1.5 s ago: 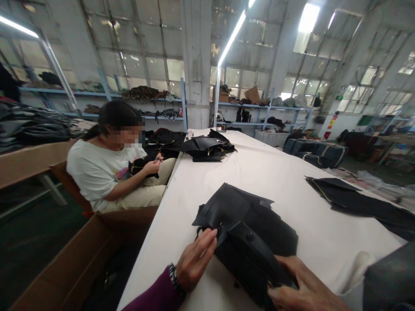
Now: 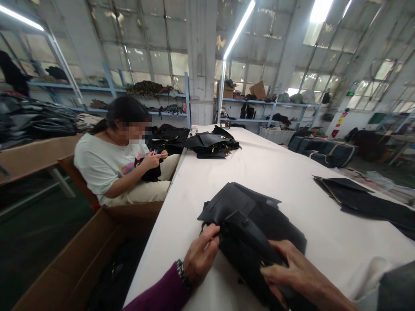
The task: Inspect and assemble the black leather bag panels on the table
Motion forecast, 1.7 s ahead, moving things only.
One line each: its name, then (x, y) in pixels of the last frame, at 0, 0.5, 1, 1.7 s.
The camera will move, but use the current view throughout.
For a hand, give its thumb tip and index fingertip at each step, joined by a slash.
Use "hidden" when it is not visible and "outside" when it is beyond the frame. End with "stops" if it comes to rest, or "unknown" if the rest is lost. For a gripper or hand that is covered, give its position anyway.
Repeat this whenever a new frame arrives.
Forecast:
black handheld stapler-like tool: (255, 244) (309, 279) (285, 300) hidden
black leather bag panel with gold zipper: (250, 226) (250, 237) (257, 238) (255, 235)
left hand: (213, 244)/(220, 239) (220, 230)/(221, 228) (216, 230)/(216, 237) (209, 245)/(214, 242)
right hand: (263, 270)/(259, 269) outside outside unknown

